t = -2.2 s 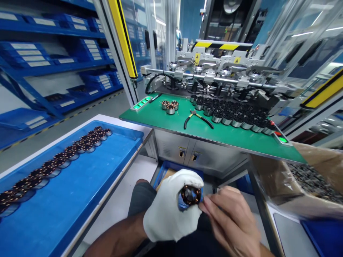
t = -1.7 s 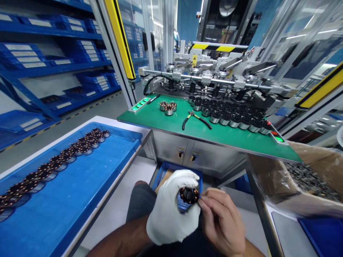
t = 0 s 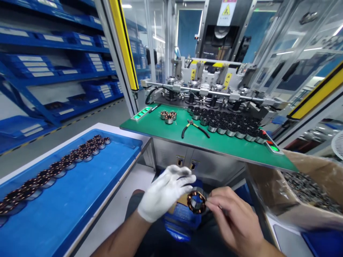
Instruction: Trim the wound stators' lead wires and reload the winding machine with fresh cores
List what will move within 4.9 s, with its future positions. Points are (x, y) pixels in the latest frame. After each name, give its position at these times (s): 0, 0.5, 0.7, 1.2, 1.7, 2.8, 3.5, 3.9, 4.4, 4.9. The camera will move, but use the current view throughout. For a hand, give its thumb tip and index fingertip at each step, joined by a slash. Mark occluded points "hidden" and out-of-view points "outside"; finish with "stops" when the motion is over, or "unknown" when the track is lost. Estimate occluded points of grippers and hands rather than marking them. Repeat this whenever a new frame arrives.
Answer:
copper-wound stator: (197, 201) (193, 198) (197, 209) (181, 192) (189, 199) (169, 189) (169, 185) (175, 188) (177, 187) (178, 186)
green and black wire cutters: (192, 126) (192, 126) (192, 126) (192, 126) (192, 126) (189, 131) (202, 209) (195, 221) (194, 216) (200, 213)
left hand: (175, 177)/(181, 178) (185, 215)/(186, 181) (175, 182)/(189, 185) (188, 213)/(177, 175) (193, 214)/(192, 207) (170, 195)/(169, 181) (170, 188)/(171, 178) (174, 192)/(177, 183) (176, 191)/(179, 182) (178, 195)/(175, 175)
right hand: (212, 202)/(209, 205) (213, 198)/(211, 197) (211, 208)/(206, 207) (201, 189)/(199, 196) (197, 191)/(199, 200) (184, 139)/(190, 128) (195, 228)/(194, 204) (198, 244)/(190, 207) (197, 237)/(190, 206) (205, 237)/(193, 206)

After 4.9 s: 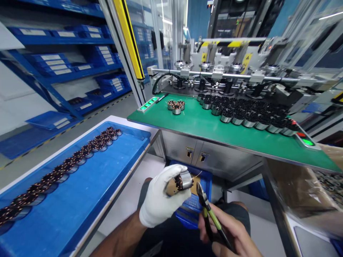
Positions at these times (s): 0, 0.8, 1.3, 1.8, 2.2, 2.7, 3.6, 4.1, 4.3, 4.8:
copper-wound stator: (184, 181) (185, 187) (184, 185) (110, 160) (95, 153) hidden hidden hidden hidden hidden
copper-wound stator: (177, 109) (177, 109) (177, 109) (177, 109) (177, 109) (177, 109) (177, 107) (173, 143) (183, 159) (188, 169)
green and black wire cutters: (208, 211) (206, 212) (207, 202) (216, 141) (199, 122) (200, 121) (192, 117) (199, 118) stops
left hand: (184, 189)/(181, 169) (190, 197)/(185, 175) (186, 192)/(183, 174) (115, 164)/(115, 156) (100, 155)/(97, 151) (116, 155)/(114, 151) (178, 112)/(175, 108) (174, 148)/(175, 145) (173, 167)/(186, 166) (193, 178)/(191, 175)
right hand: (213, 237)/(200, 202) (215, 239)/(204, 203) (204, 217)/(196, 192) (215, 155)/(214, 135) (197, 126)/(203, 123) (198, 125)/(203, 122) (192, 120)/(197, 118) (197, 134)/(194, 133) (188, 190)/(194, 181) (202, 216)/(195, 213)

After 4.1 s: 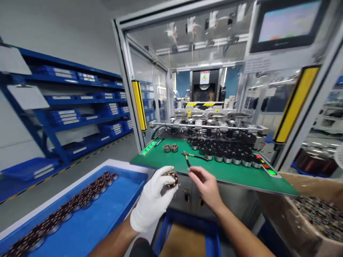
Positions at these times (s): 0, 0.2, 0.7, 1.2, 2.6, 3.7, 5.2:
copper-wound stator: (171, 180) (179, 193) (184, 204) (189, 217) (190, 227) (192, 242) (198, 234)
left hand: (172, 184)/(173, 181) (172, 200)/(182, 196) (189, 211)/(187, 206) (193, 226)/(190, 215) (196, 232)/(192, 211) (193, 236)/(200, 233) (194, 232)/(192, 210)
right hand: (188, 171)/(186, 170) (184, 216)/(189, 211) (196, 240)/(193, 245) (198, 231)/(201, 213) (203, 235)/(203, 232) (209, 247)/(204, 246) (213, 239)/(209, 243)

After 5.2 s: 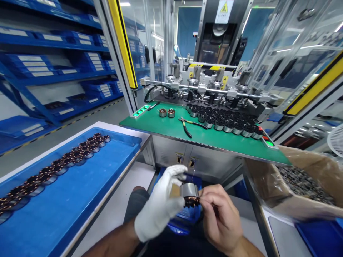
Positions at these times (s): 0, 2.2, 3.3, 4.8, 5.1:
copper-wound stator: (190, 194) (187, 206) (185, 193) (159, 183) (147, 180)
green and black wire cutters: (186, 124) (186, 124) (186, 124) (184, 124) (188, 134)
left hand: (188, 195)/(187, 175) (179, 184)/(192, 217) (195, 200)/(200, 191) (159, 189)/(158, 178) (151, 185)/(147, 174)
right hand: (206, 200)/(202, 204) (199, 200)/(195, 202) (194, 183)/(196, 192) (179, 128)/(186, 121) (187, 141)/(190, 129)

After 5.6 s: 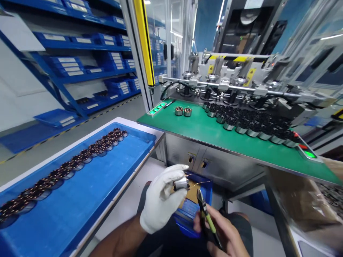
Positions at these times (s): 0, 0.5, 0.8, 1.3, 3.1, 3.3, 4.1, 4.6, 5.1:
copper-wound stator: (181, 183) (187, 188) (187, 187) (189, 191) (96, 171) (92, 163) hidden hidden hidden
copper-wound stator: (179, 111) (179, 111) (179, 111) (179, 111) (179, 111) (179, 111) (179, 111) (177, 111) (180, 155)
green and black wire cutters: (206, 216) (206, 217) (208, 216) (212, 221) (219, 141) (208, 125) (205, 127) (203, 126) (207, 126)
left hand: (183, 190)/(182, 178) (187, 194)/(189, 182) (188, 193)/(191, 181) (195, 205)/(193, 183) (105, 171)/(104, 166) (99, 162)/(98, 159) (123, 145)/(121, 141) (182, 113)/(179, 108) (181, 161)/(183, 158)
right hand: (208, 241)/(203, 207) (210, 243)/(202, 208) (211, 238)/(203, 206) outside/(210, 211) (215, 146)/(215, 131) (207, 128)/(210, 122) (204, 128)/(207, 127) (202, 129)/(205, 126) (199, 148)/(197, 141)

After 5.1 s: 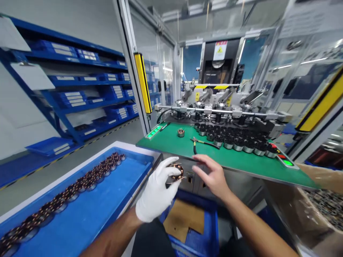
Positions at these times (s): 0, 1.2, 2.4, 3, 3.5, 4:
copper-wound stator: (176, 172) (191, 195) (199, 214) (199, 217) (196, 214) (193, 219)
left hand: (176, 178)/(178, 174) (196, 203)/(193, 197) (199, 216)/(198, 194) (202, 226)/(202, 198) (201, 220)/(202, 201) (199, 226)/(203, 210)
right hand: (192, 165)/(190, 159) (205, 232)/(204, 233) (208, 202)/(210, 214) (217, 201)/(217, 203) (210, 214)/(210, 221) (214, 209)/(210, 210)

